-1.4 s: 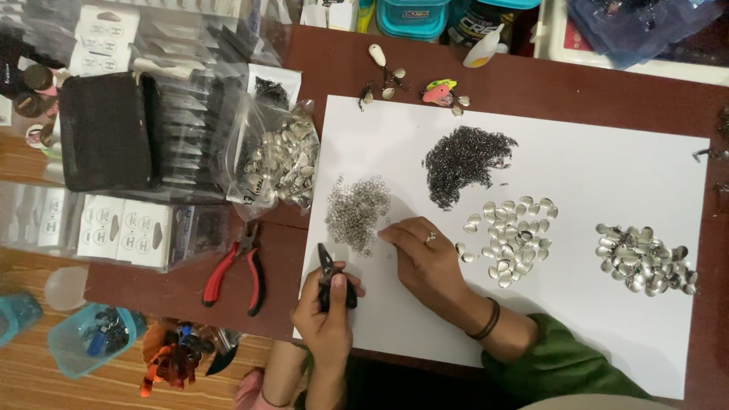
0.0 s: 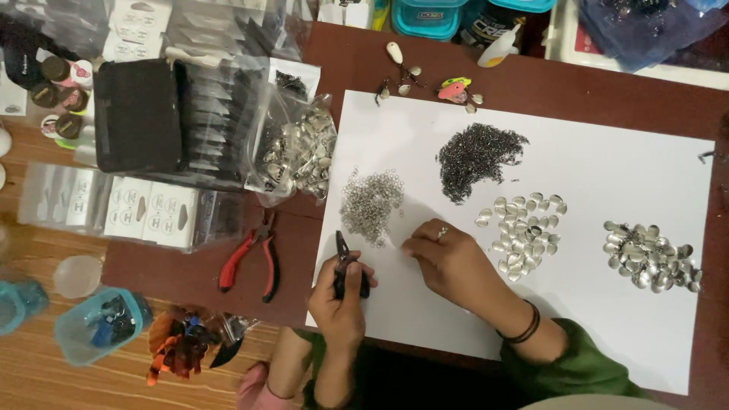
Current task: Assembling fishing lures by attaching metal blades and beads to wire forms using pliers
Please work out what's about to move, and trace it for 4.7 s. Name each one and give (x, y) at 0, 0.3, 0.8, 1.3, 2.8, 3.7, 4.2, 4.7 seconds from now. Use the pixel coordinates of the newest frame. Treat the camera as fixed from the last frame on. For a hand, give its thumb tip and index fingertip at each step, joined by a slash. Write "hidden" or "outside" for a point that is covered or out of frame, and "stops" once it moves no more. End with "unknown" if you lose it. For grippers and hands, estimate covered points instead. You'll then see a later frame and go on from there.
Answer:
black pliers: (346, 265) (346, 264) (345, 262) (361, 277) (399, 297) (406, 287) stops
small metal split ring: (402, 249) hidden hidden hidden (407, 258) (416, 257) (419, 255) (412, 253)
left hand: (355, 266)/(359, 255) (355, 266)/(358, 255) (355, 264)/(359, 253) (369, 278)/(370, 260) (400, 298)/(411, 296) (407, 297)/(407, 280) (409, 295)/(411, 281) (406, 291)/(413, 287)
right hand: (421, 256)/(404, 250) (419, 260)/(402, 250) (410, 255)/(403, 236) (412, 249)/(406, 251) (407, 262)/(407, 258) stops

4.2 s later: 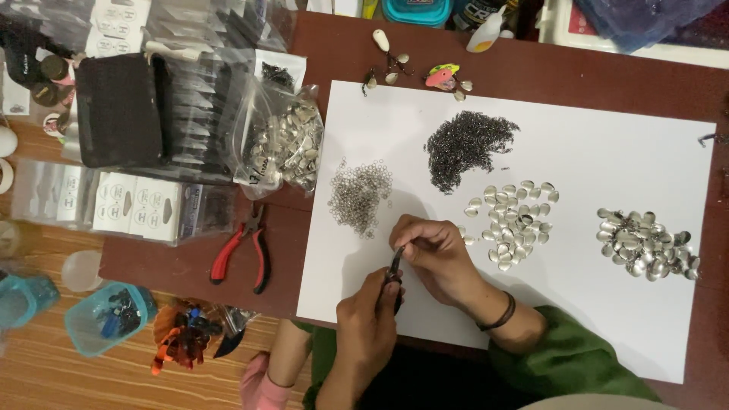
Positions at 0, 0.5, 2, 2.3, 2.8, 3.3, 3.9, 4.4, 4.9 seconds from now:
black pliers: (392, 279) (388, 281) (388, 285) (389, 288) (386, 277) (386, 290) (384, 293) (394, 278) (403, 260)
small metal split ring: (402, 247) (396, 244) (401, 248) (405, 254) (405, 254) (403, 258) (397, 261) (408, 247) (415, 225)
left hand: (393, 287)/(395, 273) (389, 283)/(398, 279) (390, 289)/(400, 288) (390, 295)/(398, 288) (379, 285)/(372, 270) (387, 293)/(393, 286) (387, 300)/(398, 300) (395, 289)/(402, 285) (406, 269)/(413, 268)
right hand: (398, 253)/(397, 248) (395, 251)/(398, 242) (400, 250)/(396, 216) (403, 255)/(394, 215) (403, 254)/(395, 217) (402, 258)/(391, 207) (400, 264)/(396, 201) (527, 357)/(531, 340) (536, 295)/(538, 267)

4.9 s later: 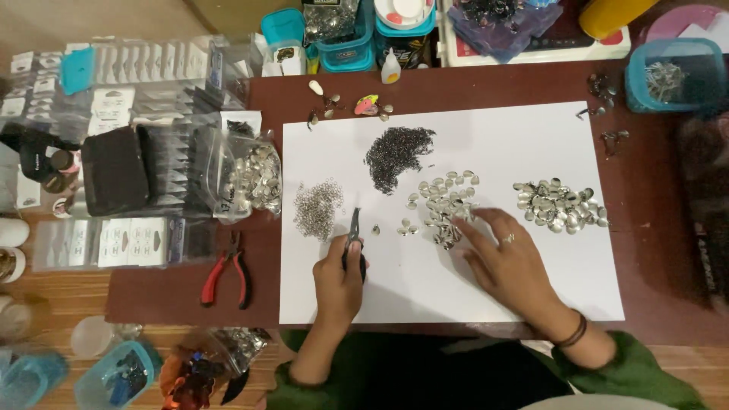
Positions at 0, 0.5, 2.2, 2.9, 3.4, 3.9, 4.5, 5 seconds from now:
black pliers: (353, 238) (353, 191) (344, 228) (345, 239) (354, 250) (358, 252) (356, 244) (349, 247)
small metal split ring: (358, 207) (353, 162) hidden (348, 209) (366, 222) (374, 229) (371, 220) (362, 221)
left hand: (355, 244)/(363, 245) (356, 193)/(367, 196) (347, 222)/(353, 221) (348, 243)/(357, 240) (355, 256)/(365, 256) (358, 259)/(367, 259) (357, 248)/(364, 256) (352, 250)/(362, 251)
right hand: (464, 247)/(456, 220) (446, 203)/(443, 179) (448, 223)/(460, 190) (415, 208)/(414, 188) (402, 211)/(400, 198) (378, 233)/(373, 227) (383, 220)/(379, 218) (403, 231)/(401, 218)

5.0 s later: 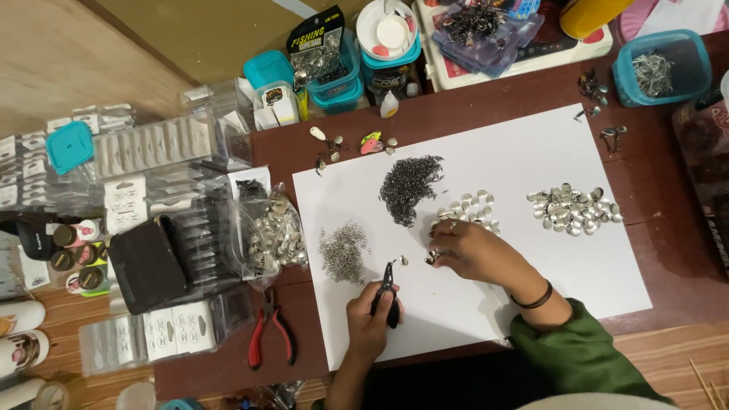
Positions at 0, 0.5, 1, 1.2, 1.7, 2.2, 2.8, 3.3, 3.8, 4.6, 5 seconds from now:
right hand: (437, 264)/(433, 252) (426, 263)/(431, 260) (430, 266)/(436, 264) (428, 263)/(430, 259) (443, 263)/(441, 251) (447, 263)/(439, 257) (449, 264)/(443, 257) (447, 266)/(445, 257) (446, 261)/(442, 259) (466, 267)/(462, 255) (470, 266)/(466, 264)

